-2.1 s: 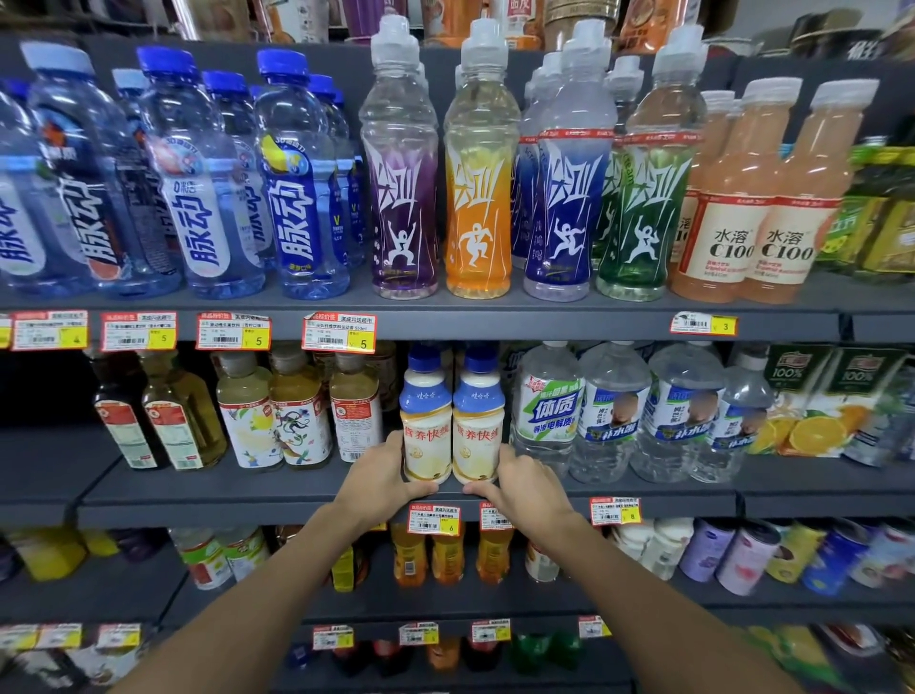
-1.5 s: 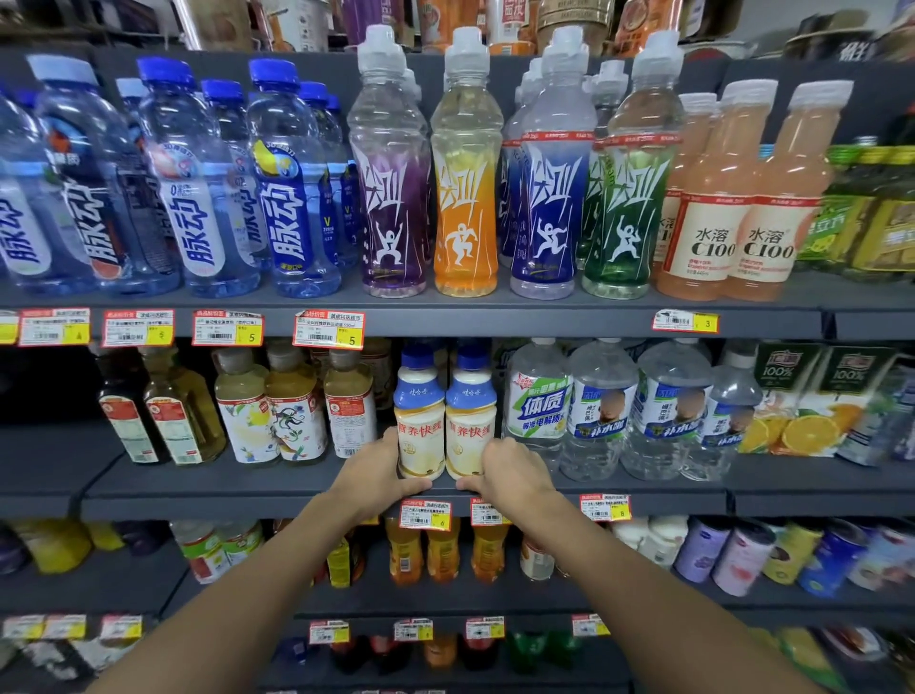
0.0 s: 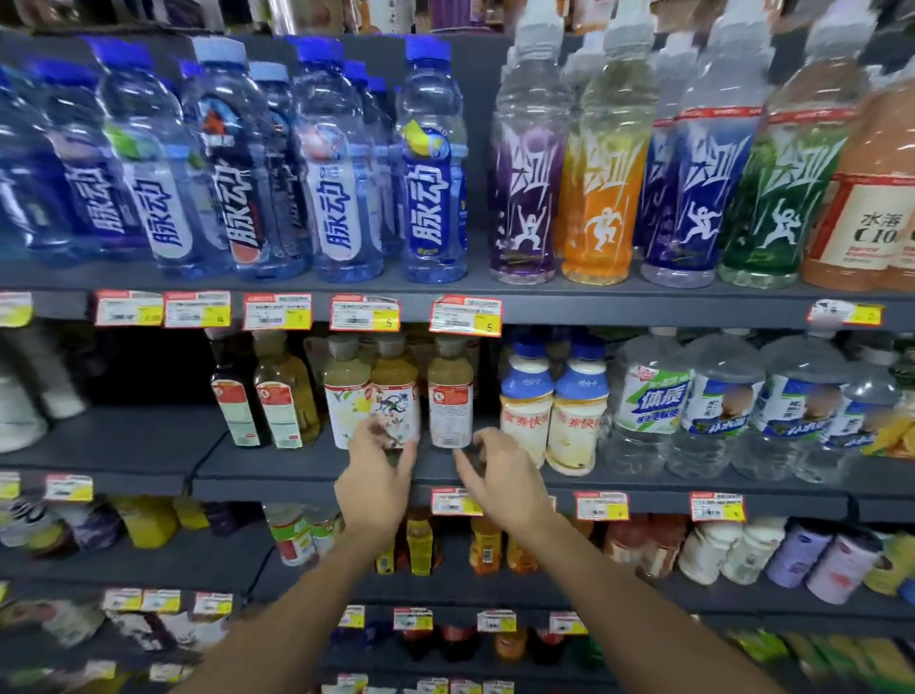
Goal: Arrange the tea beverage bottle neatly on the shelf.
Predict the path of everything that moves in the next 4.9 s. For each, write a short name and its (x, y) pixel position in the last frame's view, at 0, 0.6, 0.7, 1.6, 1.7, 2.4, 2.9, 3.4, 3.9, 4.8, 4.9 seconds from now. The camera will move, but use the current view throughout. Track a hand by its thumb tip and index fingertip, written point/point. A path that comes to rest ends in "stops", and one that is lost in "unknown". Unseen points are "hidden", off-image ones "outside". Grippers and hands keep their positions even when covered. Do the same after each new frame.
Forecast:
Tea Pi bottle with green tiger label: (395, 395) (398, 396) (401, 396) (406, 399) (405, 403) (414, 407) (409, 406) stops
Tea Pi bottle with monkey label: (450, 395) (461, 397) (465, 400) (468, 402) (468, 404) (467, 404) (464, 406) (457, 409) stops
left hand: (413, 436)/(380, 428) (412, 452)/(375, 427) (415, 451)/(379, 428) (426, 432)/(391, 439) (423, 440)/(389, 438) (420, 459)/(385, 432) (419, 455)/(383, 430) (423, 449)/(386, 432) (423, 449)/(382, 440) (420, 465)/(385, 441) (416, 469)/(388, 442)
right hand: (455, 450)/(471, 446) (440, 438)/(477, 440) (445, 441)/(481, 444) (453, 445)/(482, 441) (453, 445)/(482, 439) (451, 447)/(478, 435) (446, 451)/(473, 441) (448, 458)/(464, 430) (430, 443)/(473, 430) (456, 465)/(464, 431) (439, 466)/(464, 427)

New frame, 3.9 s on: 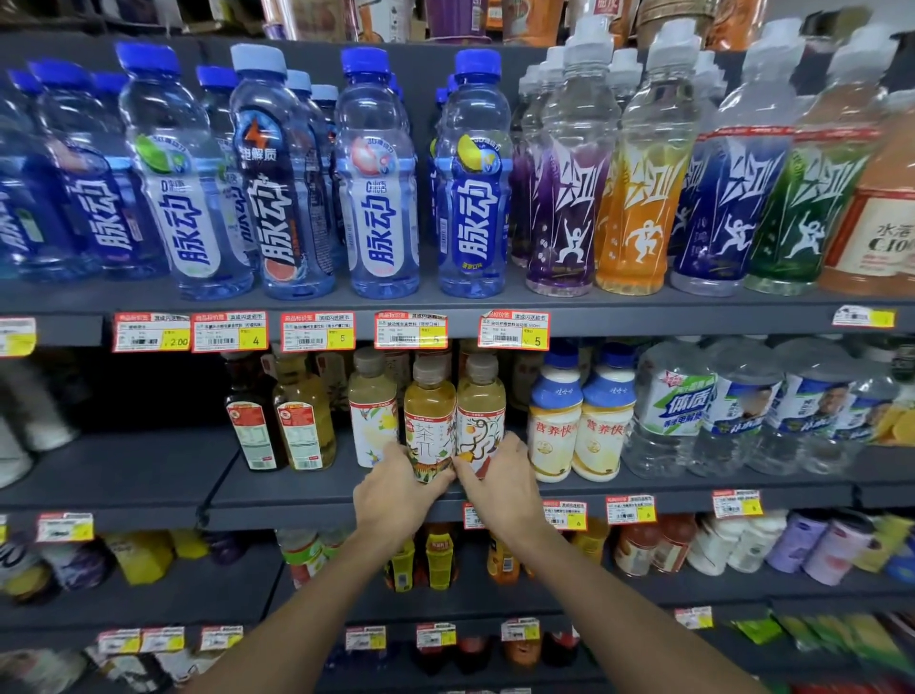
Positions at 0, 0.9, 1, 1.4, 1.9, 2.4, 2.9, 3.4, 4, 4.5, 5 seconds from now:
pale Tea Pi bottle with lemon label: (373, 409) (373, 409) (373, 409) (373, 409) (373, 409) (373, 409) (373, 409) (373, 409) (373, 409) (373, 409) (351, 415)
left hand: (452, 463)/(408, 455) (448, 479)/(410, 456) (444, 484)/(412, 457) (452, 485)/(418, 454) (449, 484)/(418, 453) (450, 484)/(420, 451) (450, 482)/(421, 450) (451, 480)/(421, 449) (437, 469)/(410, 443) (307, 455)/(273, 447) (309, 458)/(289, 465)
right hand: (459, 456)/(498, 440) (486, 477)/(488, 442) (470, 479)/(489, 438) (480, 478)/(503, 458) (481, 483)/(505, 456) (486, 481)/(509, 456) (485, 482)/(515, 468) (486, 476)/(515, 463) (482, 475)/(518, 479) (363, 462)/(409, 438) (338, 462)/(380, 456)

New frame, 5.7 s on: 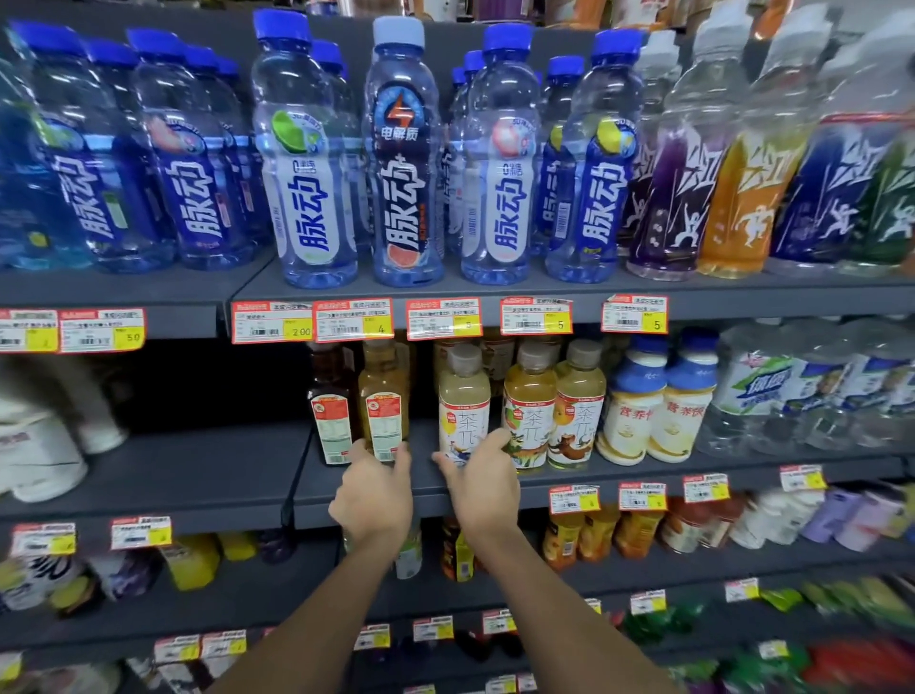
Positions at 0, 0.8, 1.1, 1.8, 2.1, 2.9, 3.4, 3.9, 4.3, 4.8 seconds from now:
left hand: (406, 446)/(369, 452) (409, 447)/(365, 454) (412, 445)/(366, 465) (407, 453)/(375, 466) (349, 449)/(316, 441) (326, 453)/(320, 429) (341, 460)/(337, 411) (349, 457)/(316, 415) (347, 473)/(318, 417) (349, 483)/(327, 430)
right hand: (438, 452)/(490, 443) (445, 466)/(489, 459) (447, 462)/(490, 458) (421, 460)/(423, 460) (384, 455)/(424, 413) (360, 458)/(407, 437) (369, 469)/(404, 418) (367, 469)/(409, 437) (368, 479)/(405, 419) (366, 481)/(411, 432)

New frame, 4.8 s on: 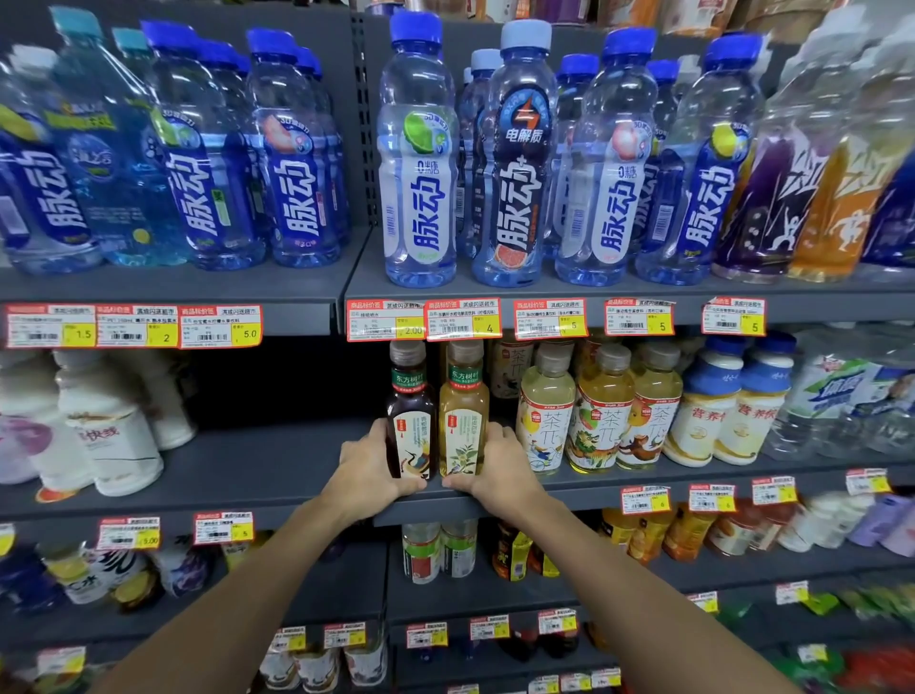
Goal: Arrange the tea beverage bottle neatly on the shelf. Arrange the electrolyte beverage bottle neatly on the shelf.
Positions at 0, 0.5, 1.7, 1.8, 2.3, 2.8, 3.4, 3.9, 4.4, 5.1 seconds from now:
clear electrolyte bottle with green label: (420, 552) (420, 552) (420, 552) (420, 552) (420, 552) (420, 552) (420, 552) (419, 535) (414, 528) (414, 531)
clear electrolyte bottle with green label: (459, 550) (459, 550) (459, 550) (459, 550) (459, 550) (459, 550) (459, 550) (458, 527) (453, 518) (452, 531)
left hand: (426, 481)/(398, 428) (425, 484)/(398, 432) (428, 482)/(403, 431) (427, 481)/(402, 432) (427, 489)/(396, 432) (422, 489)/(398, 439) (420, 484)/(390, 439) (436, 561)/(406, 540) (433, 565)/(404, 529) (428, 557)/(415, 539)
right hand: (441, 480)/(480, 431) (454, 484)/(476, 426) (459, 482)/(483, 426) (460, 481)/(483, 428) (467, 486)/(487, 433) (473, 480)/(488, 439) (486, 491)/(497, 461) (453, 569)/(471, 536) (442, 569)/(465, 535) (439, 571)/(464, 538)

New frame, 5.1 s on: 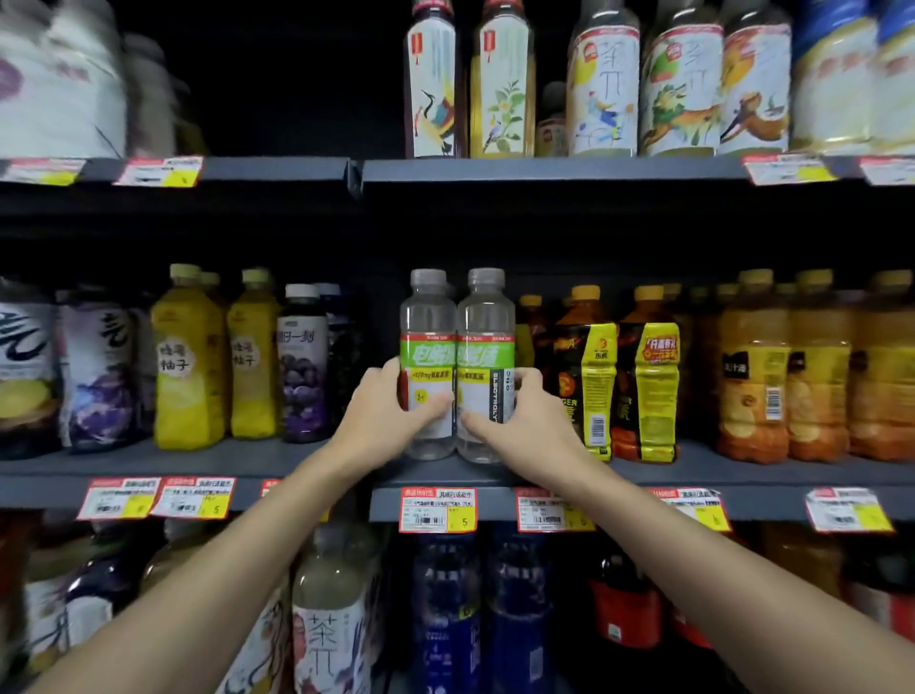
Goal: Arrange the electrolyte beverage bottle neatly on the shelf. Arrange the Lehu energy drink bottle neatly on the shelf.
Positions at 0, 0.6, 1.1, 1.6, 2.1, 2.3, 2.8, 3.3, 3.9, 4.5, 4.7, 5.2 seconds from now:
left hand: (448, 398)/(429, 378) (453, 435)/(418, 378) (452, 446)/(429, 386) (457, 471)/(434, 396) (451, 476)/(431, 400) (451, 475)/(432, 400) (453, 477)/(425, 386) (585, 424)/(583, 385) (616, 429)/(546, 376) (634, 429)/(563, 383) (636, 424)/(582, 406) (634, 440)/(549, 441)
right hand: (463, 415)/(503, 378) (477, 411)/(496, 377) (477, 427)/(500, 381) (479, 469)/(499, 405) (484, 468)/(500, 396) (485, 469)/(502, 398) (486, 471)/(498, 396) (634, 401)/(646, 388) (630, 415)/(654, 392) (650, 423)/(661, 382) (654, 428)/(663, 377) (640, 455)/(639, 385)

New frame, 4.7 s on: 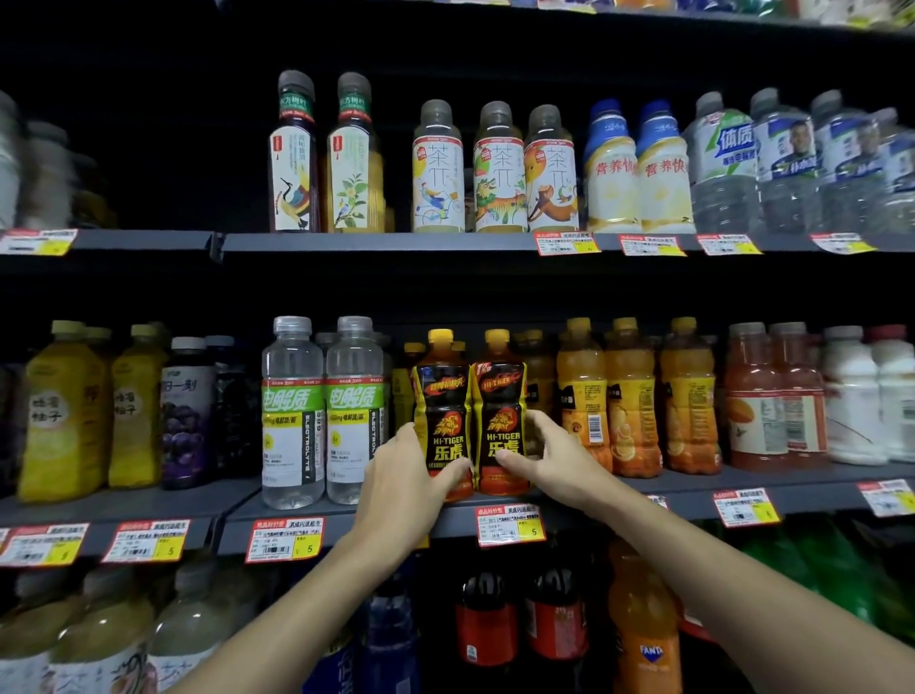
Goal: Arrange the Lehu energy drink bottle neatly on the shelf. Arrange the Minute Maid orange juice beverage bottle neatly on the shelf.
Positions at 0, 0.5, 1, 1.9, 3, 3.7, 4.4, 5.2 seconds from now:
Lehu Hi-Tiger energy drink bottle: (442, 414) (427, 416) stops
left hand: (469, 449)/(431, 437) (459, 463)/(396, 469) (456, 494)/(386, 469) (454, 492)/(386, 472) (611, 444)/(555, 418) (620, 447)/(564, 421) (612, 455)/(579, 428) (618, 472)/(566, 430)
right hand: (492, 453)/(512, 409) (471, 477)/(488, 416) (472, 490)/(487, 424) (472, 488)/(481, 439) (615, 428)/(646, 426) (627, 427)/(638, 398) (621, 439)/(648, 400) (628, 459)/(636, 436)

